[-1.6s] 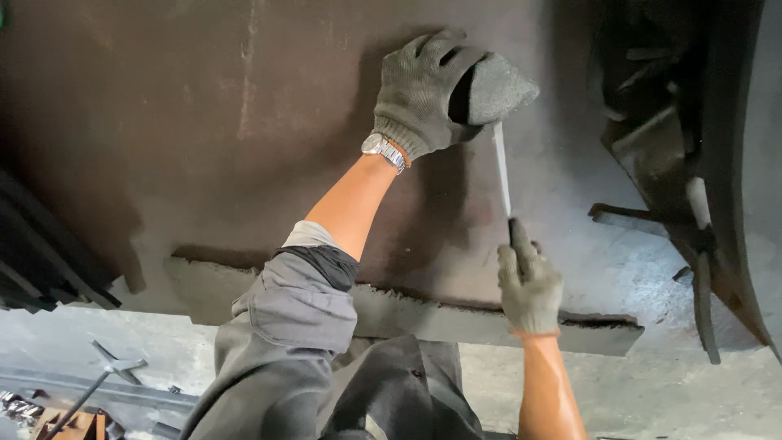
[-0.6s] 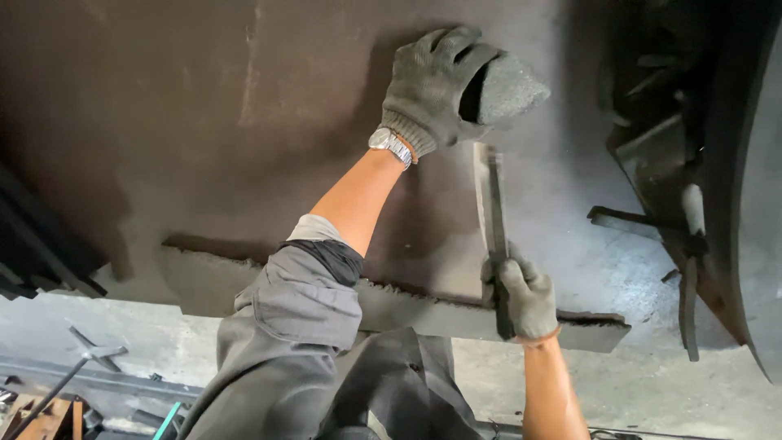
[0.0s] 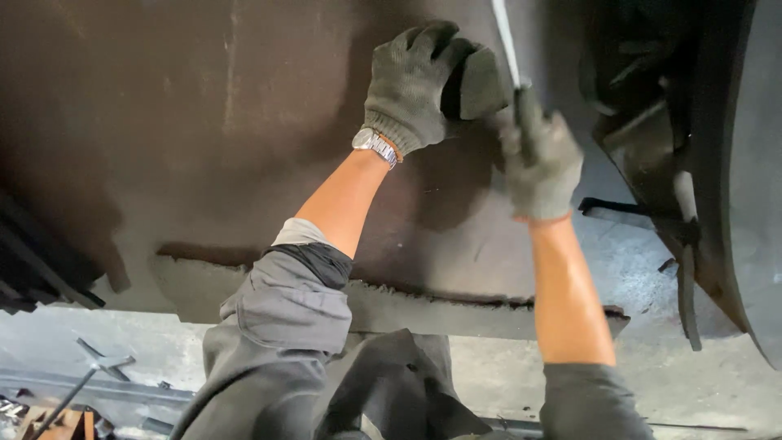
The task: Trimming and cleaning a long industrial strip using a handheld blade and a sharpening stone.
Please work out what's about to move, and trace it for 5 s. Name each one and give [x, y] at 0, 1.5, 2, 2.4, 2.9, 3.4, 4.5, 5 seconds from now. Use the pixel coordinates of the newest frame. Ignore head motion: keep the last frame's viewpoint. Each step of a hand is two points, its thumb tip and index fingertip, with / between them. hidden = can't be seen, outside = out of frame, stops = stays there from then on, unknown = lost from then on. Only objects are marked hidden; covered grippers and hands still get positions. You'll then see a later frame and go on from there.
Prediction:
long steel blade: [518, 83] [500, 264] [505, 231] [537, 243] [543, 220] [522, 216] [419, 217] [456, 212]
wide gray rubber sheet with ragged edge: [389, 310] [389, 310] [306, 262] [310, 268] [317, 235] [303, 247] [304, 241] [318, 237]
right hand: [511, 123]/[523, 94] [475, 276]/[482, 267] [511, 227]/[498, 232] [533, 218]/[516, 214] [549, 193]/[531, 200] [519, 196]/[502, 197] [428, 198]/[414, 200] [461, 194]/[449, 193]

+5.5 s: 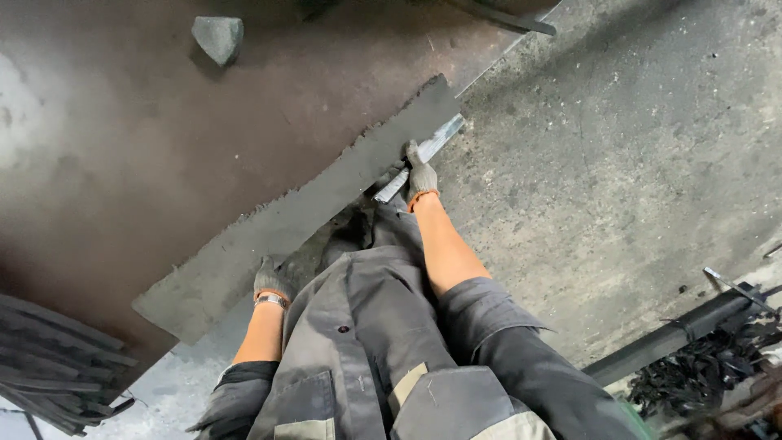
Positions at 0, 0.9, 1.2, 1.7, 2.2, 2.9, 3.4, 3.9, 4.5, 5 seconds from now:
long steel blade: [420, 158] [421, 158] [422, 158] [420, 160] [436, 151] [284, 186] [247, 258] [259, 257] [255, 262] [262, 254]
wide gray rubber sheet with ragged edge: [303, 210] [303, 212] [305, 212] [299, 211] [286, 229] [264, 246] [251, 279] [288, 214] [227, 288] [227, 288]
left hand: [291, 292]/[291, 270] [296, 286]/[294, 272] [296, 291]/[296, 272] [262, 269]/[278, 257] [263, 253]/[283, 244] [277, 237]/[288, 230] [280, 239]/[289, 236] [310, 206]/[316, 202] [265, 243]/[275, 233] [271, 233]/[282, 223]
right hand: [412, 143]/[406, 149] [413, 143]/[406, 153] [415, 142]/[407, 153] [414, 145]/[407, 154] [433, 137]/[418, 148] [286, 196]/[298, 188] [247, 266]/[254, 252] [259, 260]/[262, 249] [258, 264]/[260, 254] [266, 256]/[264, 248]

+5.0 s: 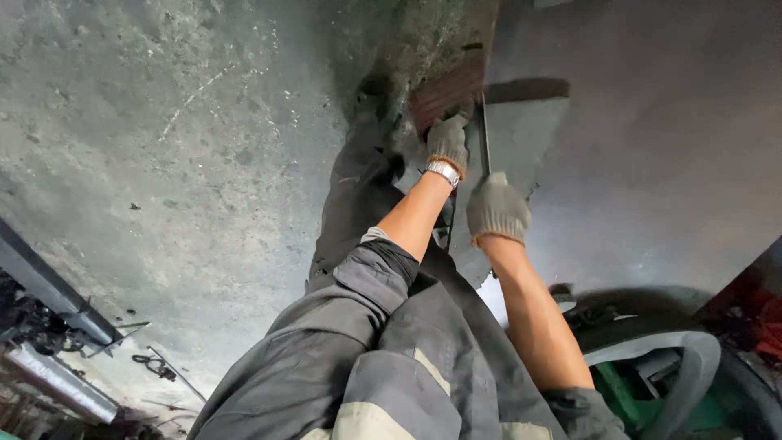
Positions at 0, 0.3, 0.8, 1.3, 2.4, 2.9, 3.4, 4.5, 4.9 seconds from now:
long steel blade: [487, 169] [488, 144] [503, 189] [498, 157] [496, 213] [491, 208] [493, 188] [497, 172] [494, 184]
narrow dark rubber strip: hidden [474, 130] [479, 107] [483, 126] [459, 119] [454, 155] [450, 142] [475, 151] [462, 155]
left hand: [463, 106]/[453, 108] [460, 111]/[457, 115] [465, 96]/[464, 93] [485, 148]/[482, 142] [463, 127]/[464, 120] [425, 133]/[421, 123] [413, 121]/[416, 122] [483, 170]/[478, 163] [461, 160]/[459, 158]
right hand: [485, 180]/[493, 182] [485, 176]/[493, 176] [501, 199]/[508, 205] [493, 166]/[506, 173] [491, 224]/[500, 219] [488, 230]/[492, 234] [490, 232]/[501, 229] [494, 228]/[503, 214] [497, 230]/[507, 221]

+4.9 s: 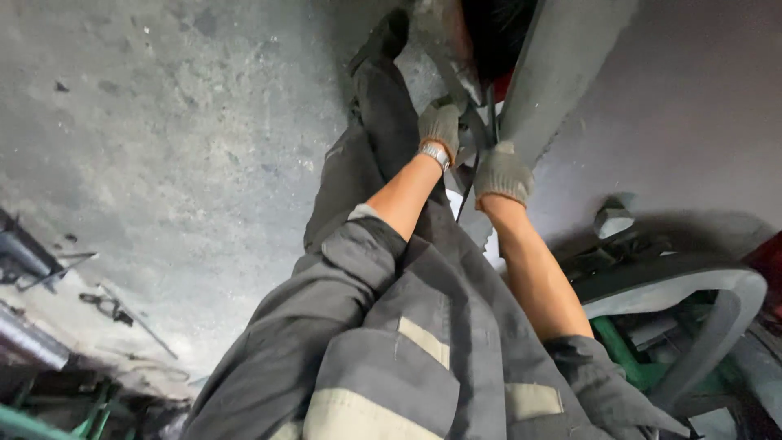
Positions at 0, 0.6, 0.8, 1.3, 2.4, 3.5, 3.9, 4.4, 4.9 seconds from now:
long steel blade: [494, 137] [493, 182] [493, 148] [478, 151] [483, 148] [488, 163] [479, 201] [488, 162] [480, 152]
narrow dark rubber strip: [462, 100] [438, 95] [438, 92] [443, 81] [443, 92] [460, 79] [439, 85] [467, 92] [466, 98]
left hand: [460, 105]/[457, 104] [436, 110]/[431, 90] [426, 105]/[419, 96] [465, 126]/[460, 123] [447, 107]/[456, 107] [466, 113]/[464, 115] [462, 133]/[457, 114] [481, 143]/[478, 143] [464, 121]/[463, 115]
right hand: [490, 188]/[500, 179] [490, 195]/[497, 199] [487, 194]/[495, 191] [480, 170]/[488, 173] [479, 190]/[487, 182] [480, 188]/[491, 187] [474, 211]/[480, 212] [478, 183]/[491, 183] [474, 176]/[480, 182]

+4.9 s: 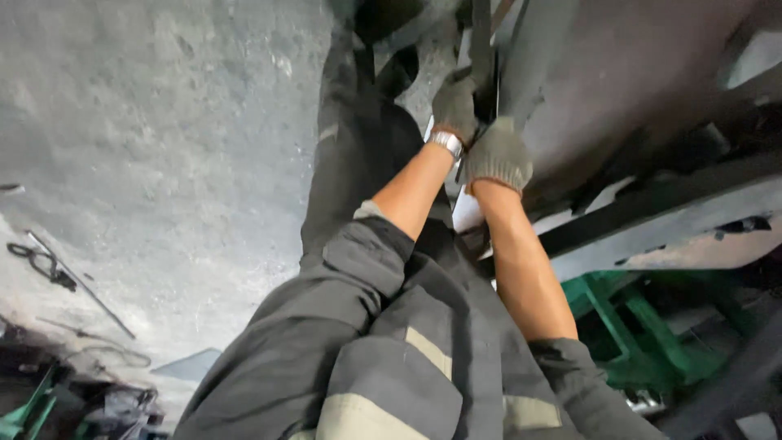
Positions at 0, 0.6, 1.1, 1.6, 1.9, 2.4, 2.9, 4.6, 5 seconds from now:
long steel blade: [496, 110] [490, 149] [491, 107] [481, 158] [485, 148] [486, 163] [489, 224] hidden hidden
narrow dark rubber strip: [481, 46] [457, 27] [466, 40] [447, 42] [459, 49] [455, 43] [476, 42] hidden hidden
left hand: [478, 74]/[476, 68] [461, 43]/[458, 35] [475, 85]/[472, 77] [461, 84]/[460, 77] [464, 94]/[467, 90] [463, 79]/[462, 76] [464, 59]/[462, 38] unknown
right hand: [487, 139]/[492, 146] [484, 162]/[490, 167] [484, 147]/[494, 145] [479, 186]/[487, 184] [484, 169]/[490, 173] [485, 174]/[492, 177] [485, 215]/[494, 219] unknown

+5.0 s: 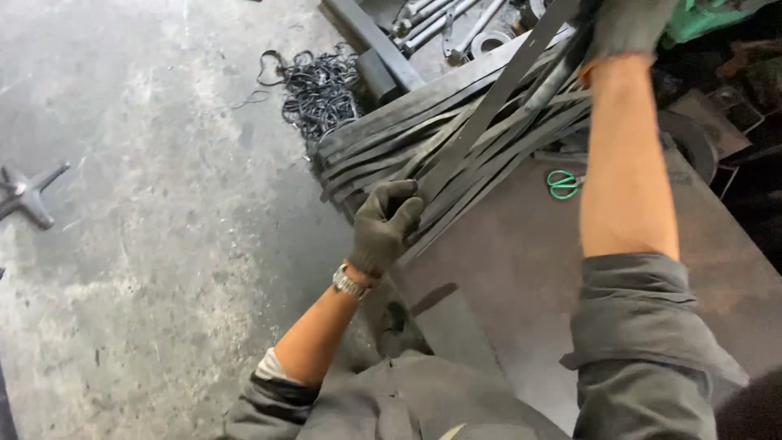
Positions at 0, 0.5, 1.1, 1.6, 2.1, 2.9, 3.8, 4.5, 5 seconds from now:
long steel blade: [565, 64] [495, 325] outside [448, 436] outside outside outside outside outside
wide gray rubber sheet with ragged edge: [464, 342] [464, 342] [464, 342] [481, 431] [461, 383] [439, 377] [449, 375] [453, 385] [438, 373]
narrow dark rubber strip: [501, 92] [474, 156] hidden hidden hidden hidden hidden hidden hidden
left hand: [419, 202]/[415, 187] [404, 239]/[401, 234] [405, 261]/[396, 258] [402, 310]/[389, 312] [408, 292]/[393, 298] [386, 283]/[376, 292] [428, 360]/[426, 363] [428, 363]/[426, 367] [427, 371]/[423, 376]
right hand: [559, 12]/outside [489, 306]/[490, 312] outside/[481, 432] [445, 436]/[441, 428] outside outside outside outside outside

